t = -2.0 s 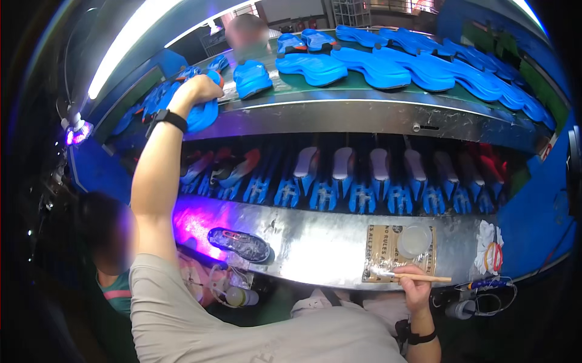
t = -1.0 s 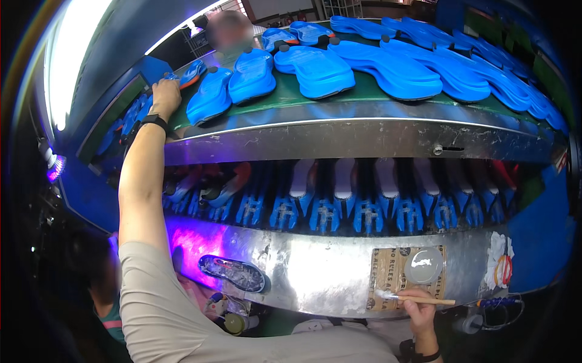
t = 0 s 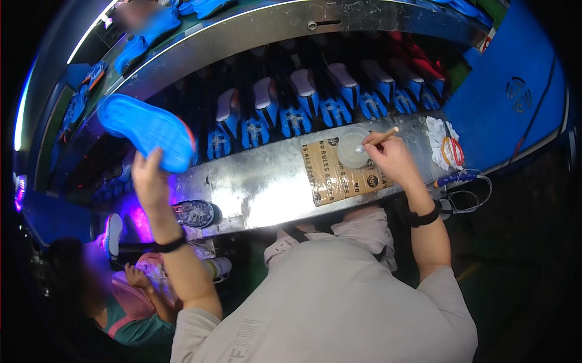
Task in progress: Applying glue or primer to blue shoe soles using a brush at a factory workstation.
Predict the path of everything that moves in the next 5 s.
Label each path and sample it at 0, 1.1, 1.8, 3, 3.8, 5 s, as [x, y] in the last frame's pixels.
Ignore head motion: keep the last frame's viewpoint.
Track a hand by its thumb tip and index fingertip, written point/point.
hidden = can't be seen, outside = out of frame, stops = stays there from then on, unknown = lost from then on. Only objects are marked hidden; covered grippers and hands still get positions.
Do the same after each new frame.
wooden-handled glue brush: [378, 140] [336, 175] [338, 207] [409, 170] [399, 178] [375, 144]
blue shoe sole: [148, 132] [279, 196] [261, 187] [134, 66] hidden hidden
blue shoe sole: hidden hidden hidden hidden [94, 86] [206, 180]
left hand: [156, 148]/[158, 137] [281, 243]/[284, 194] [265, 233]/[266, 185] [85, 98]/[170, 48] [96, 101]/[95, 101] [195, 199]/[212, 182]
right hand: [370, 146]/[369, 145] [321, 181]/[314, 173] [320, 214]/[314, 209] [403, 166]/[399, 159] [391, 175]/[389, 169] [362, 147]/[360, 144]

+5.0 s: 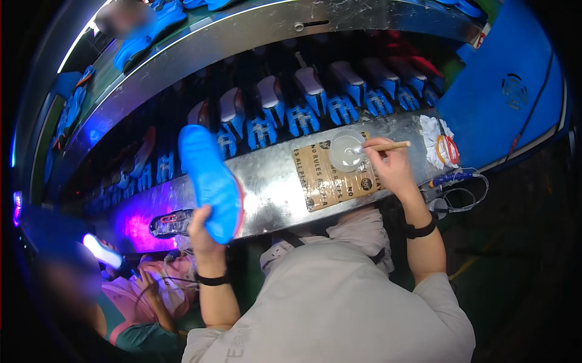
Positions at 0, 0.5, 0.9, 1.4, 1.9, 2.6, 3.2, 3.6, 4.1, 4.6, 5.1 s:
wooden-handled glue brush: [382, 147] [358, 170] [321, 173] [325, 204] [324, 221] [413, 171] [400, 171] [399, 168] [368, 149] [375, 154] [324, 180]
blue shoe sole: [212, 183] [253, 193] [264, 196] [255, 193] [242, 189] [204, 192] hidden hidden hidden hidden hidden
blue shoe sole: hidden hidden hidden hidden hidden [56, 127] [81, 104] [74, 115] [137, 171] [255, 224] [261, 221]
left hand: [203, 204]/[218, 184] [244, 226]/[260, 192] [271, 243]/[262, 194] [262, 241]/[252, 189] [255, 239]/[240, 185] [163, 232]/[221, 193] [77, 103]/[78, 106] [73, 120]/[77, 124] [79, 187]/[76, 184] [230, 230]/[257, 208] [244, 234]/[259, 207]
right hand: [369, 150]/[367, 146] [345, 176]/[337, 170] [306, 179]/[299, 171] [309, 208]/[301, 202] [308, 230]/[301, 225] [405, 162]/[403, 154] [391, 165]/[389, 157] [391, 163]/[388, 155] [356, 151]/[352, 148] [357, 152]/[354, 143] [310, 185]/[302, 176]

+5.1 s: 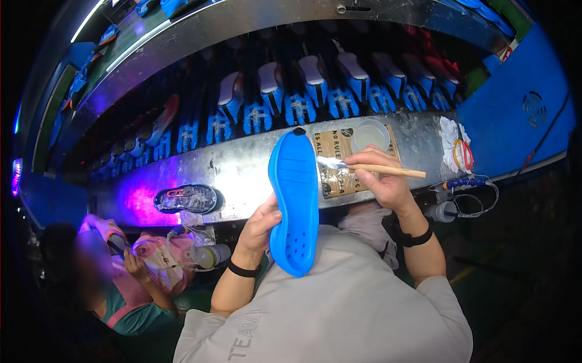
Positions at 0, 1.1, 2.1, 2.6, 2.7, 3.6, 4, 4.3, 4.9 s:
wooden-handled glue brush: [373, 168] [361, 207] [400, 167] [407, 174] [406, 174] [384, 141] [393, 145] [361, 168] [345, 181]
blue shoe sole: [295, 201] [287, 194] [119, 22] [144, 16] stops
blue shoe sole: hidden hidden [56, 106] [75, 91] [73, 91] [238, 214] [277, 207] [278, 203] [280, 201]
left hand: [282, 214]/[293, 187] [276, 210]/[285, 176] [100, 40]/[109, 29] [77, 92]/[80, 92] [77, 97]/[80, 97] [181, 176]/[190, 166] [259, 219]/[281, 198] [258, 207]/[279, 191] [264, 212]/[280, 189]
right hand: [359, 171]/[352, 161] [343, 213]/[337, 205] [392, 165]/[386, 157] [399, 171]/[393, 164] [398, 172]/[393, 164] [376, 145]/[376, 145] [381, 147]/[378, 141] [346, 172]/[338, 162] [328, 189]/[321, 182]

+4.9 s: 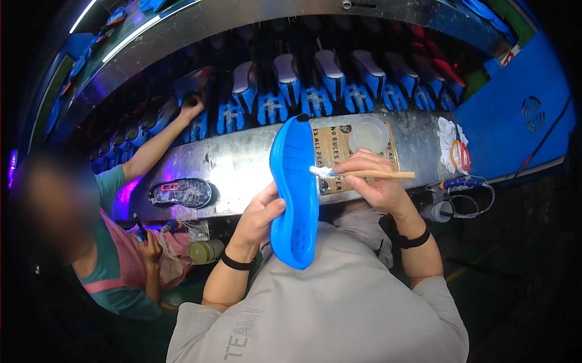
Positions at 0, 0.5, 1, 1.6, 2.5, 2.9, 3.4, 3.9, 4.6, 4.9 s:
wooden-handled glue brush: [364, 173] [362, 193] [383, 183] [395, 173] [419, 171] [416, 165] [417, 156] [390, 134] [356, 162] [339, 167]
blue shoe sole: [296, 191] [282, 181] [250, 159] [134, 9] stops
blue shoe sole: hidden hidden hidden hidden [110, 24] [94, 41] [101, 67] [244, 153] [280, 172] [284, 175]
left hand: [284, 201]/[296, 179] [271, 192]/[282, 166] [230, 173]/[240, 141] [102, 36]/[104, 38] [106, 33]/[108, 29] [99, 43]/[103, 35] [91, 83]/[98, 83] [222, 173]/[240, 160] [270, 218]/[279, 176] [274, 230]/[282, 177]
right hand: [348, 181]/[342, 173] [343, 203]/[336, 196] [372, 190]/[362, 183] [388, 175]/[380, 168] [415, 166]/[416, 157] [410, 159]/[410, 151] [411, 150]/[410, 142] [378, 138]/[376, 137] [341, 168]/[334, 158] [323, 170]/[317, 161]

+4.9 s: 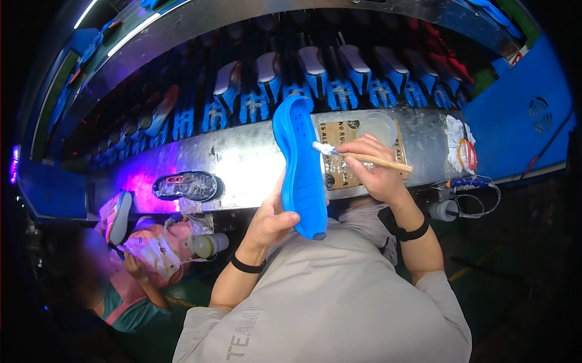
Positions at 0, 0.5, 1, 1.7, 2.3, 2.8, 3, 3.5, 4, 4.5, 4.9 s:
wooden-handled glue brush: [364, 158] [362, 185] [366, 192] [363, 189] [427, 162] [430, 167] [425, 174] [419, 170] [433, 160] [418, 137] [411, 130]
blue shoe sole: [302, 167] [289, 158] [279, 151] [277, 150] [197, 69] outside outside hidden hidden hidden hidden
blue shoe sole: hidden hidden hidden hidden hidden hidden hidden [124, 5] [120, 20] [115, 31] [114, 51]
left hand: [301, 217]/[305, 167] [292, 210]/[292, 160] [289, 212]/[280, 151] [284, 208]/[281, 150] [98, 120]/[185, 64] [115, 9]/[122, 18] [115, 18]/[121, 24] [116, 13]/[118, 20] [107, 36]/[106, 52] [78, 37]/[86, 48] [106, 73]/[111, 73]
right hand: [348, 161]/[343, 152] [346, 191]/[340, 185] [347, 203]/[341, 197] [344, 197]/[337, 191] [420, 155]/[416, 147] [426, 163]/[425, 152] [421, 167]/[422, 157] [413, 164]/[413, 154] [427, 153]/[424, 144] [404, 137]/[402, 135] [396, 132]/[395, 131]

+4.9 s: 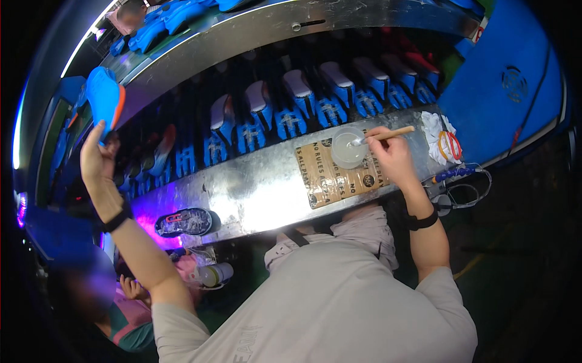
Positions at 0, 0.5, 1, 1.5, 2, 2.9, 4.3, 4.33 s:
wooden-handled glue brush: [383, 136] [382, 148] [333, 175] [325, 188] [328, 209] [322, 212] [410, 169] [409, 169]
blue shoe sole: [105, 102] [260, 206] [266, 191] [267, 194] [252, 187] [240, 187] hidden hidden
left hand: [102, 123]/[106, 122] [233, 220]/[270, 207] [271, 236]/[269, 196] [273, 244]/[271, 198] [264, 242]/[258, 192] [255, 244]/[245, 190] [89, 76]/[99, 76] [87, 78]/[96, 79]
right hand: [369, 141]/[368, 140] [369, 150]/[365, 147] [318, 180]/[310, 172] [310, 193]/[304, 185] [311, 218]/[306, 214] [306, 219]/[297, 209] [403, 164]/[401, 157] [403, 165]/[401, 157]

